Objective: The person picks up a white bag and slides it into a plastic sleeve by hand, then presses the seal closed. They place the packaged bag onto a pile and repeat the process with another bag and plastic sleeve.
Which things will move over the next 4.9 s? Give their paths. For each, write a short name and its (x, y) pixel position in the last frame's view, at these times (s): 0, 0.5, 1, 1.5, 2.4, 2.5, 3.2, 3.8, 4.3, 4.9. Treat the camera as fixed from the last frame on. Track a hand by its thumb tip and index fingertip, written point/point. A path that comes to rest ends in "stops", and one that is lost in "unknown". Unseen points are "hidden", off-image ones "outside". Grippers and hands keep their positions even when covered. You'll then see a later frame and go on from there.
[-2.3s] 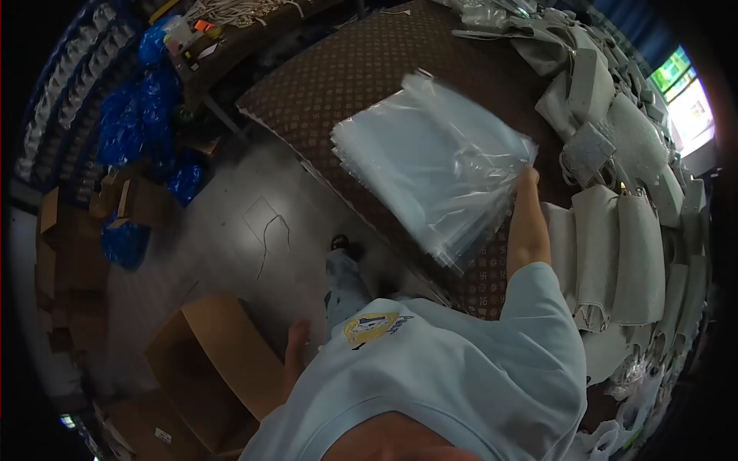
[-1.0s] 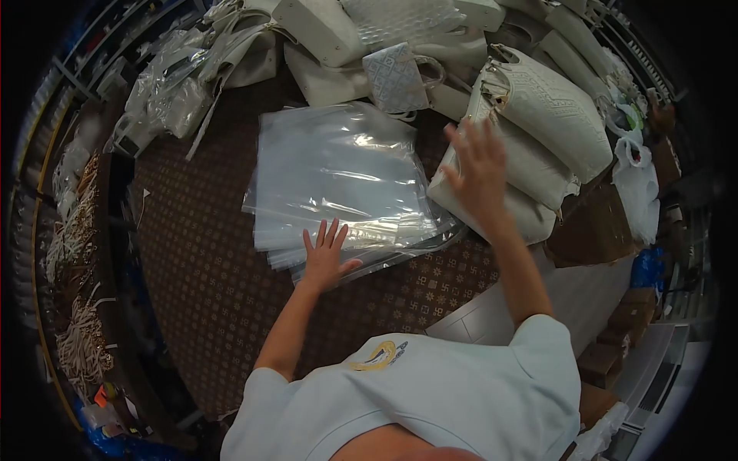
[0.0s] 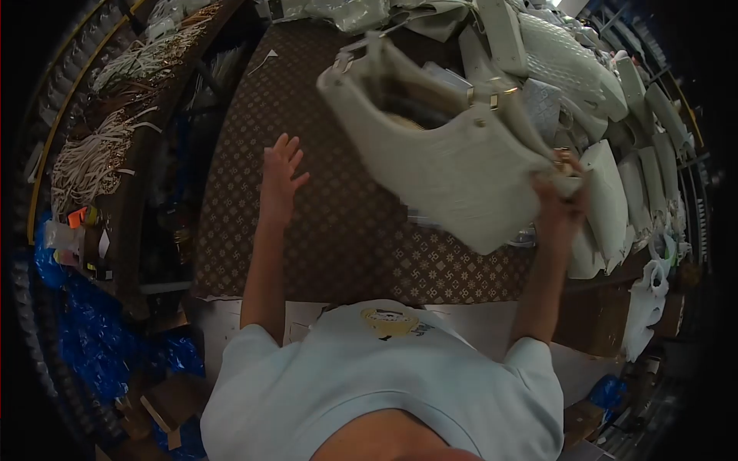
white handbag: (450, 156) (342, 232) (329, 218) (336, 217) (329, 221) stops
clear plastic sleeve: hidden hidden (461, 135) (455, 134) (340, 139) (325, 147) (339, 167) (328, 160) (317, 173) (307, 181)
left hand: (270, 146)/(289, 138) (231, 198)/(257, 193) (271, 247)/(260, 230) (302, 162)/(291, 147) (305, 217)/(297, 211) (304, 240)/(291, 237) (346, 179)/(342, 153) (363, 224)/(361, 201) (354, 210)/(359, 219) (352, 222)/(352, 218)
right hand: (540, 177)/(558, 152) (455, 235)/(436, 228) (432, 192)/(441, 178) (450, 164)/(457, 166) (355, 211)/(355, 211) (379, 214)/(379, 214) (404, 217)/(397, 223) (377, 197)/(374, 205) (371, 205)/(372, 214) (368, 200)/(367, 212)

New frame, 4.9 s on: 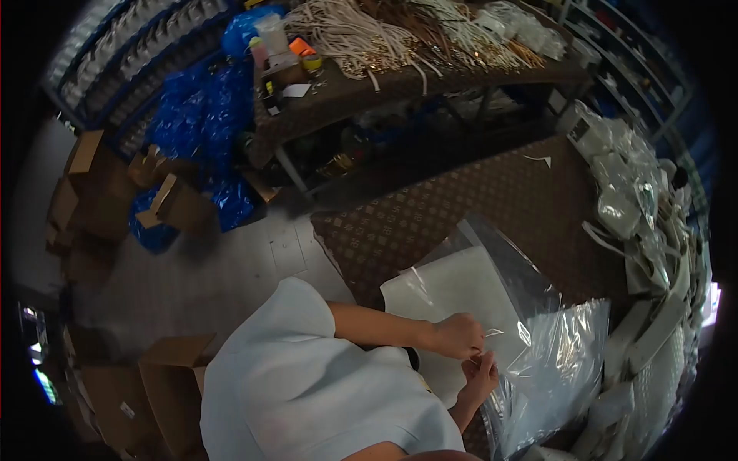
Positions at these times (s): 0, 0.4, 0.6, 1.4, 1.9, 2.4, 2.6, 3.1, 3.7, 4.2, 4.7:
white handbag: (455, 311) (455, 311) (455, 311) (455, 311) (455, 311) (455, 311) (455, 311) (455, 311) (461, 326) (453, 324) (525, 297)
clear plastic sleeve: (484, 294) (480, 286) (479, 287) (494, 295) (516, 304) (516, 299) (518, 290) (549, 248) (529, 267) (491, 296) (515, 310)
left hand: (471, 352)/(473, 349) (474, 359)/(480, 353) (480, 355)/(483, 352) (487, 345)/(488, 344) (501, 338)/(507, 335) (451, 248)/(455, 248) (451, 236)/(435, 235) (486, 211)/(488, 213) (467, 242)/(458, 235) (430, 252)/(431, 252) (445, 211)/(427, 232)
right hand: (494, 353)/(483, 358) (489, 353)/(481, 349) (499, 350)/(489, 351) (493, 350)/(488, 344) (499, 353)/(506, 354) (530, 389)/(530, 389) (543, 379)/(542, 388) (555, 352)/(556, 344) (532, 355)/(536, 351) (498, 373)/(488, 371) (572, 399)/(556, 406)

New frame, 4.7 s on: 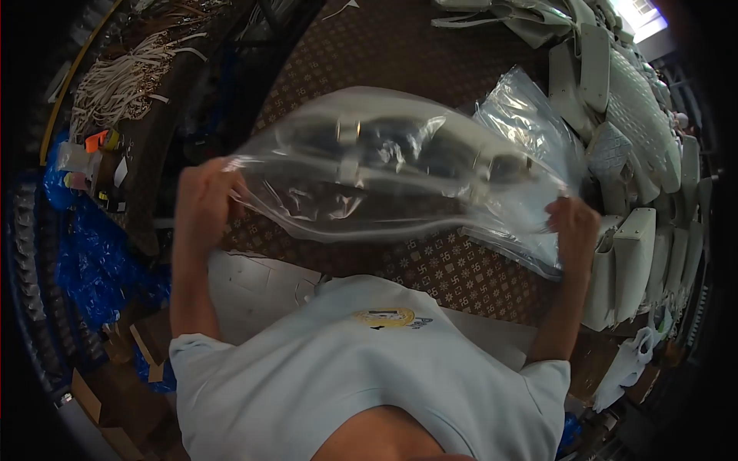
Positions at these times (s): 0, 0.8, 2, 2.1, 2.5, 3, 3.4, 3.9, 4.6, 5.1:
white handbag: (398, 144) (391, 161) (402, 167) (396, 168) (393, 161) (399, 171) (404, 180) (379, 181) (364, 196) (369, 204)
clear plastic sleeve: (398, 167) (399, 149) (398, 155) (393, 160) (397, 154) (401, 159) (403, 165) (380, 172) (371, 178) (376, 185)
left hand: (230, 161)/(241, 192) (284, 176)/(303, 130) (189, 163)/(190, 148) (185, 163)/(183, 149) (548, 175)/(555, 162) (544, 163)/(541, 164) (356, 127)/(347, 133) (226, 115)/(216, 79) (340, 129)/(292, 82) (275, 118)/(269, 113)
right hand: (561, 192)/(551, 208) (548, 170)/(550, 158) (553, 167)/(561, 163) (547, 172)/(556, 169) (553, 172)/(560, 171) (560, 175)/(570, 175) (566, 179)/(572, 184) (581, 223)/(564, 219) (310, 130)/(298, 97) (315, 125)/(320, 122)

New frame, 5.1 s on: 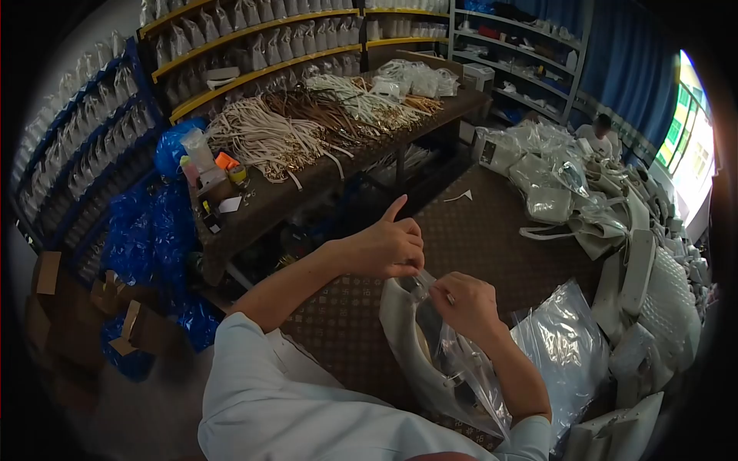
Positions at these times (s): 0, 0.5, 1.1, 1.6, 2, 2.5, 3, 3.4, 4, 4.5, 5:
white handbag: (436, 352) (429, 344) (405, 361) (499, 230) (496, 201) stops
clear plastic sleeve: (447, 340) (438, 334) (408, 358) (505, 221) (502, 191) stops
white handbag: (632, 429) (632, 429) (632, 429) (632, 429) (632, 429) (632, 429) (630, 440) (617, 376) (422, 328) (435, 369) (448, 373)
left hand: (414, 273)/(412, 268) (377, 238)/(373, 237) (370, 281)/(371, 272) (430, 264)/(426, 254) (433, 293)/(433, 283) (430, 291)/(429, 282) (438, 312)/(438, 306) (465, 349)/(465, 342) (361, 305)/(365, 309) (433, 300)/(424, 296) (448, 312)/(435, 296)
right hand: (436, 289)/(439, 289) (439, 296)/(440, 294) (452, 414)/(466, 389) (529, 254)/(533, 247) (531, 222)/(531, 219) (610, 356)/(629, 360) unknown

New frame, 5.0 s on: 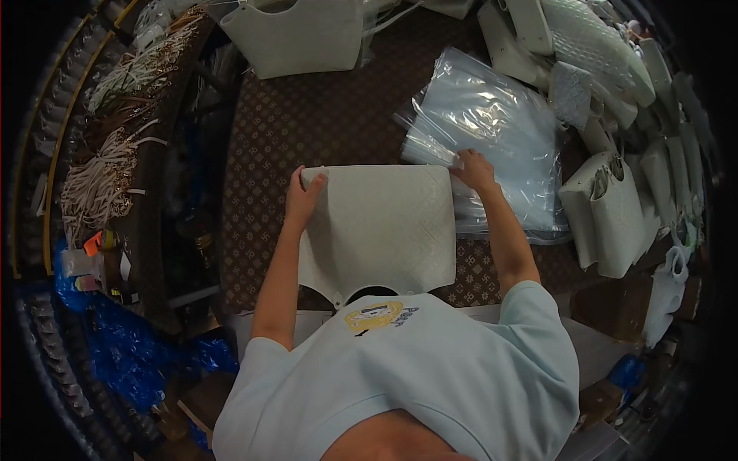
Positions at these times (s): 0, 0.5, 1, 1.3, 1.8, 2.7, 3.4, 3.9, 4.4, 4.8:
clear plastic sleeve: (479, 121) (370, 124) (367, 184) (371, 184) (376, 190) (360, 191) (351, 189) (354, 183) (335, 192) (340, 183)
left hand: (322, 175)/(302, 168) (335, 196)/(324, 161) (371, 220)/(329, 192) (385, 194)/(354, 156) (375, 194)/(357, 165) (394, 242)/(395, 223) (393, 248)/(390, 240) (392, 238)/(391, 237) (377, 222)/(375, 218) (342, 226)/(337, 231)
right hand: (459, 162)/(460, 158) (394, 194)/(384, 190) (458, 248)/(461, 243) (438, 226)/(426, 236) (425, 255)/(412, 258) (413, 212)/(409, 228) (401, 217)/(403, 231) (402, 230)/(400, 238) (394, 244)/(400, 239) (423, 217)/(422, 213)

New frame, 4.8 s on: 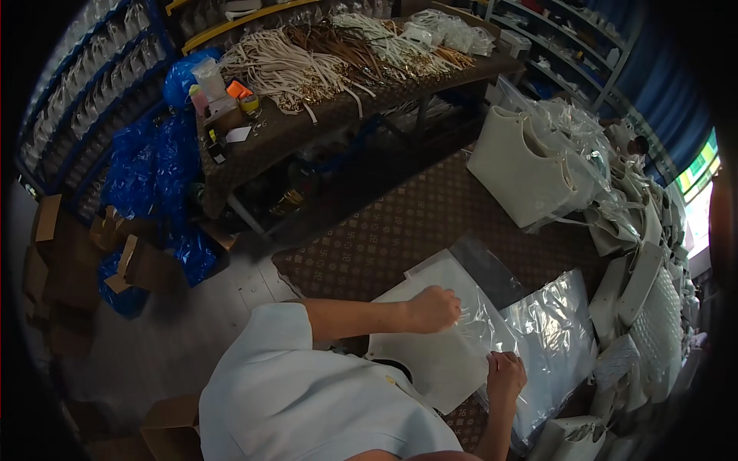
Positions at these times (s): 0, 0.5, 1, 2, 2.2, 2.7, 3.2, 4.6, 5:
white handbag: (436, 332) (436, 332) (436, 332) (436, 332) (442, 330) (439, 330) (431, 324) (422, 323) (497, 277)
clear plastic sleeve: (473, 294) (480, 296) (472, 297) (502, 238) (495, 245) (482, 273) (451, 267) (430, 305) (499, 269)
left hand: (446, 317)/(441, 317) (427, 294)/(424, 294) (387, 268)/(384, 270) (449, 240)/(449, 243) (443, 247)/(443, 261) (418, 268)/(420, 266) (380, 279)/(385, 272) (341, 301)/(346, 294) (409, 175)/(427, 168)
right hand: (491, 359)/(492, 356) (519, 363)/(521, 361) (520, 383)/(524, 387) (523, 335)/(523, 328) (513, 336)/(504, 333) (508, 361)/(513, 356) (476, 386)/(483, 378) (454, 397)/(452, 395) (618, 338)/(605, 347)

